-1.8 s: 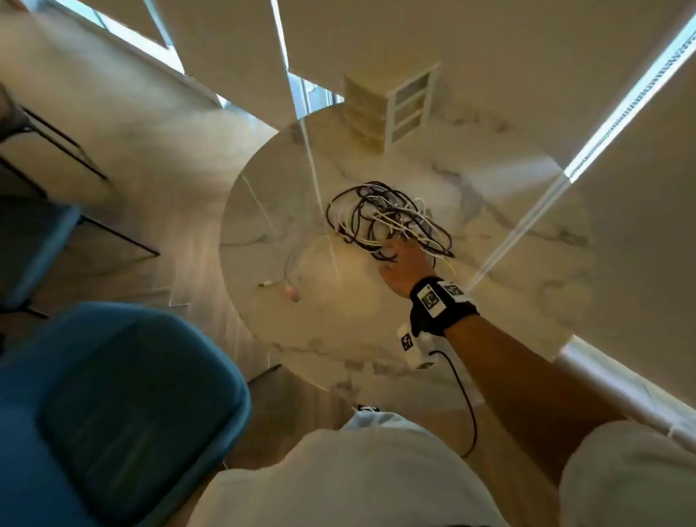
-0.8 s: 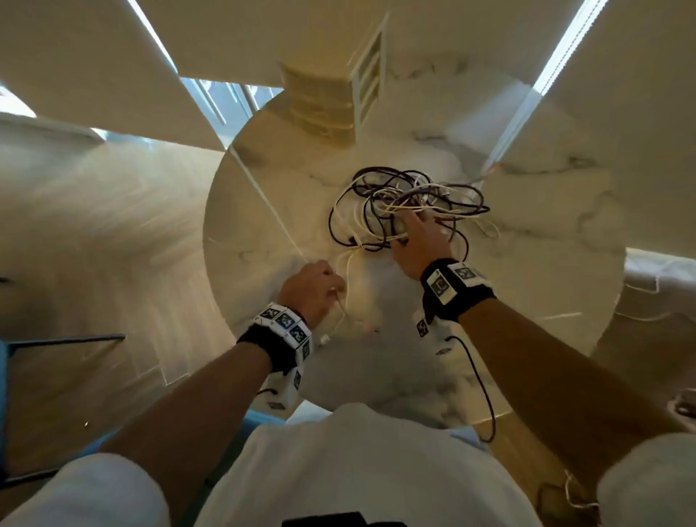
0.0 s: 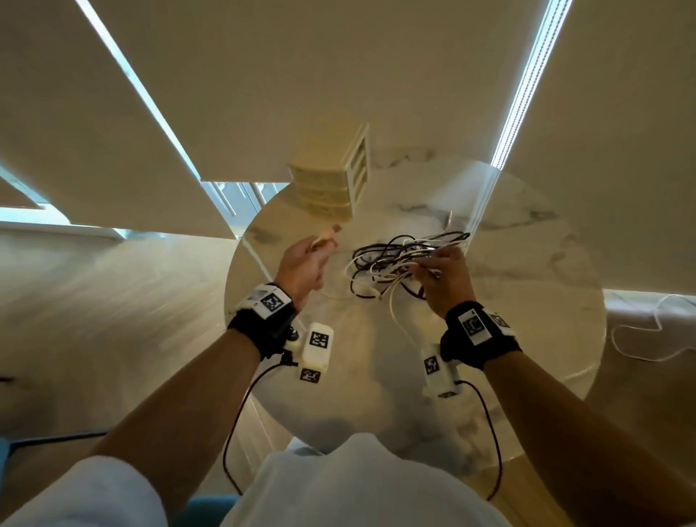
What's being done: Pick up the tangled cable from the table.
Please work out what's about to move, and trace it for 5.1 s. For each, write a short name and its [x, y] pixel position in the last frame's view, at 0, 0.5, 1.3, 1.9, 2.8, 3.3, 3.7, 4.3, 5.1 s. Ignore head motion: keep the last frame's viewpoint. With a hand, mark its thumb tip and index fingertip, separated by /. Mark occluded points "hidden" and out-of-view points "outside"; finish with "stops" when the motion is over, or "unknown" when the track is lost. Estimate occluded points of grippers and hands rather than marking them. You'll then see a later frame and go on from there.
tangled bundle of black and white cables: [398, 261] [379, 274] [376, 255] [383, 262] [388, 257] [382, 268] [382, 257] [381, 261] [392, 266]
pale cable with pink plug: [328, 235] [357, 238] [340, 181] [368, 221] [342, 198] [353, 186] [367, 209] [353, 187] [349, 175]
left hand: [330, 242]/[339, 244] [366, 240]/[370, 242] [351, 174]/[360, 179] [374, 245]/[378, 245] [350, 204]/[350, 199] [360, 187]/[366, 186] [382, 226]/[385, 217] [367, 189]/[371, 189] [356, 173]/[359, 174]
right hand: [411, 266]/[412, 263] [365, 237]/[368, 224] [370, 234]/[370, 239] [367, 195]/[364, 194] [398, 223]/[402, 225] [367, 224]/[372, 206] [378, 187]/[370, 186] [369, 229]/[380, 216] [397, 214]/[392, 218]

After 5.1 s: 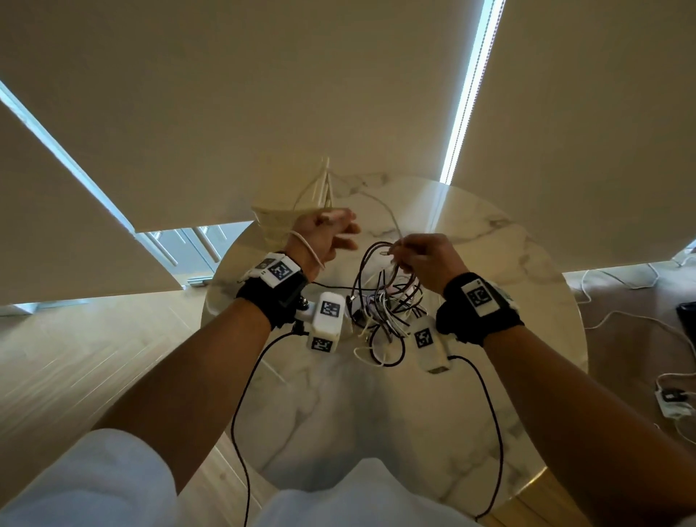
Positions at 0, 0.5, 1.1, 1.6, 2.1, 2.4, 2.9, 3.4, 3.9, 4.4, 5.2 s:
tangled bundle of black and white cables: [385, 299] [397, 298] [397, 298] [397, 298] [397, 298] [397, 298] [397, 298] [397, 298] [397, 298] [384, 301] [373, 309]
pale cable with pink plug: [339, 217] [364, 257] [377, 246] [328, 306] [419, 233] [396, 214] [409, 195] [352, 225] [326, 244] [332, 254] [325, 289]
left hand: [347, 215]/[352, 216] [349, 256]/[355, 261] [392, 235]/[423, 272] [288, 244]/[302, 267] [418, 246]/[429, 262] [399, 227]/[416, 233] [419, 207]/[427, 207] [357, 237]/[364, 229] [330, 253]/[338, 246] [327, 289]/[337, 262] [339, 289]/[341, 276]
right hand: [394, 249]/[389, 255] [498, 232]/[492, 229] [416, 320]/[415, 337] [455, 337]/[448, 345] [484, 346]/[482, 345] [442, 336]/[438, 351] [468, 293]/[460, 298] [450, 295]/[450, 304] [441, 273]/[441, 274] [379, 297]/[374, 305] [333, 270]/[331, 271]

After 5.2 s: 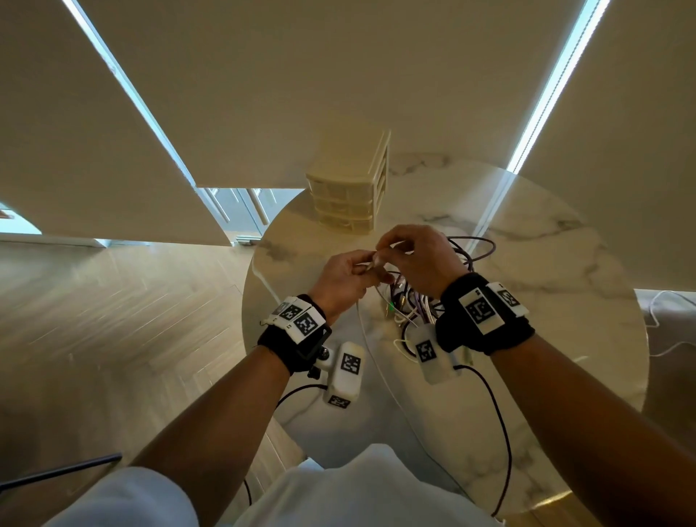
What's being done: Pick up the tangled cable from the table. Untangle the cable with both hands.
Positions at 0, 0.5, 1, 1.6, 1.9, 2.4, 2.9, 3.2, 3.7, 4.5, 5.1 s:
tangled bundle of black and white cables: [413, 296] [417, 293] [420, 294] [431, 301] [430, 298] [408, 292] [402, 279] [416, 273] [405, 260] [406, 267] [430, 241]
pale cable with pink plug: [370, 267] [376, 262] [379, 261] [358, 204] [343, 213] [378, 242] [332, 231] [355, 219] [325, 204] [388, 207] [359, 212]
left hand: [383, 270]/[388, 257] [363, 271]/[392, 260] [379, 266]/[399, 262] [353, 161]/[364, 163] [352, 194]/[357, 175] [394, 243]/[399, 256] [357, 230]/[363, 234] [383, 224]/[388, 232] [347, 200]/[359, 213] [417, 224]/[415, 212] [375, 235]/[380, 230]
right hand: [380, 250]/[379, 250] [390, 246]/[387, 244] [387, 237]/[381, 237] [398, 280]/[400, 292] [442, 244]/[435, 255] [408, 253]/[419, 213] [412, 249]/[419, 247] [426, 248]/[432, 227] [487, 240]/[483, 245] [413, 226]/[404, 226] [485, 186]/[468, 190]

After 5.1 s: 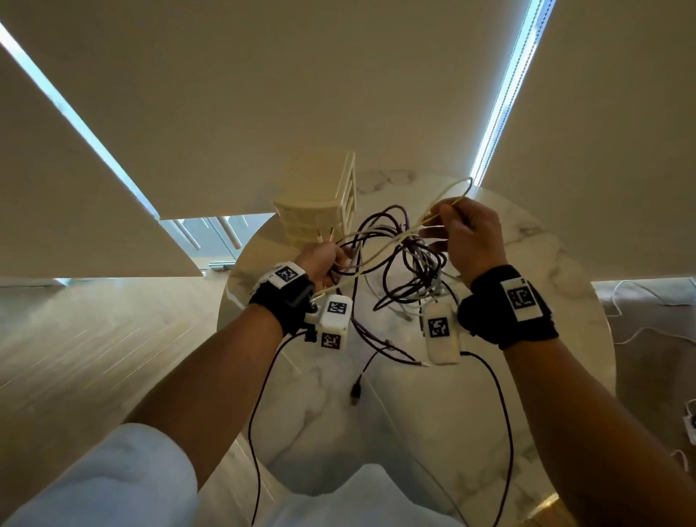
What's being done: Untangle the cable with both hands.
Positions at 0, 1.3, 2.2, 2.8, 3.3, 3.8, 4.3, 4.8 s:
tangled bundle of black and white cables: [400, 263] [380, 291] [390, 323] [396, 316] [393, 307] [383, 308] [387, 293] [413, 289]
pale cable with pink plug: [328, 239] [320, 241] [332, 253] [321, 243] [307, 216] [312, 215] [245, 207] [290, 217]
left hand: [347, 260]/[351, 255] [335, 236]/[343, 245] [345, 249]/[351, 258] [340, 237]/[350, 246] [328, 206]/[342, 221] [334, 206]/[346, 219] [270, 189]/[284, 198] [313, 205]/[326, 217]
right hand: [447, 208]/[430, 213] [431, 267]/[440, 238] [378, 284]/[375, 298] [402, 260]/[400, 263] [424, 264]/[423, 280] [397, 299]/[396, 296] [445, 282]/[446, 291] [467, 267]/[469, 257]

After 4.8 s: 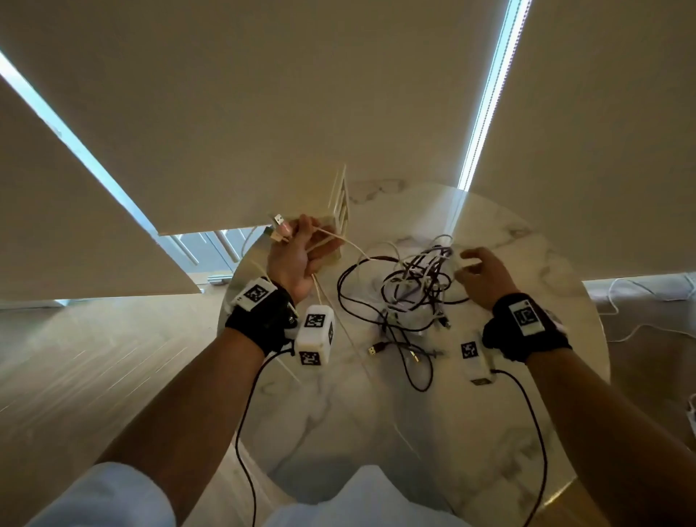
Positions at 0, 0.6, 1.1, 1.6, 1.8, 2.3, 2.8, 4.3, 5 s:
tangled bundle of black and white cables: [405, 291] [395, 305] [399, 307] [399, 310] [403, 308] [401, 304] [414, 287] [414, 293] [397, 268]
pale cable with pink plug: [284, 227] [362, 242] [379, 234] [383, 248] [390, 264] [377, 238] [296, 203] [401, 218] [279, 220]
left hand: [305, 215]/[318, 226] [382, 269]/[380, 236] [372, 264]/[384, 235] [387, 268]/[395, 263] [404, 276]/[400, 272] [377, 232]/[382, 249] [313, 201]/[320, 212] [406, 213]/[414, 218] [290, 224]/[299, 220]
right hand: [458, 269]/[459, 259] [386, 238]/[382, 252] [402, 227]/[397, 248] [404, 230]/[393, 241] [403, 224]/[398, 232] [420, 293]/[415, 278] [487, 273]/[481, 272] [411, 255]/[415, 247] [475, 236]/[472, 230]

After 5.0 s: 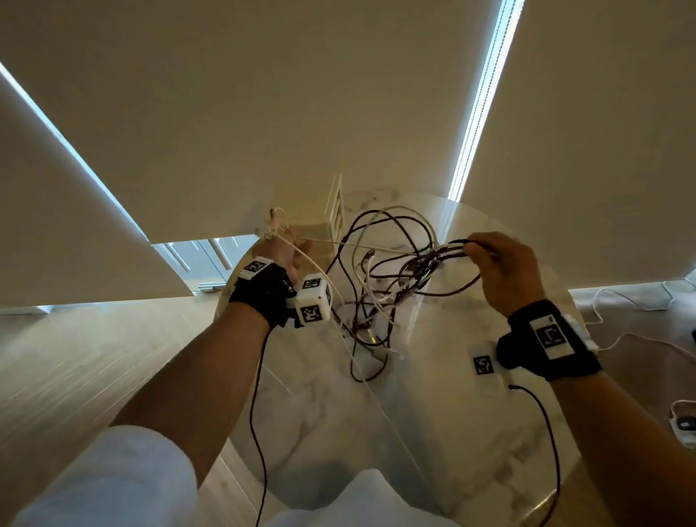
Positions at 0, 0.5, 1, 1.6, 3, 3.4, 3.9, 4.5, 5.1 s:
tangled bundle of black and white cables: [391, 274] [395, 299] [419, 282] [404, 292] [422, 288] [402, 294] [390, 298] [388, 305] [400, 326]
pale cable with pink plug: [276, 226] [365, 195] [393, 263] [364, 262] [401, 284] [380, 267] [362, 258] [317, 194] [249, 65]
left hand: [287, 230]/[296, 226] [382, 195]/[390, 202] [408, 288]/[404, 288] [377, 281]/[382, 263] [425, 306]/[412, 293] [400, 278]/[397, 270] [374, 264]/[367, 261] [330, 182]/[339, 218] [261, 35]/[324, 72]
right hand: [467, 243]/[463, 237] [396, 274]/[399, 284] [466, 208]/[456, 232] [481, 198]/[466, 222] [447, 209]/[436, 233] [411, 280]/[416, 287] [463, 250]/[458, 253] [479, 276]/[486, 289] [391, 283]/[389, 291]

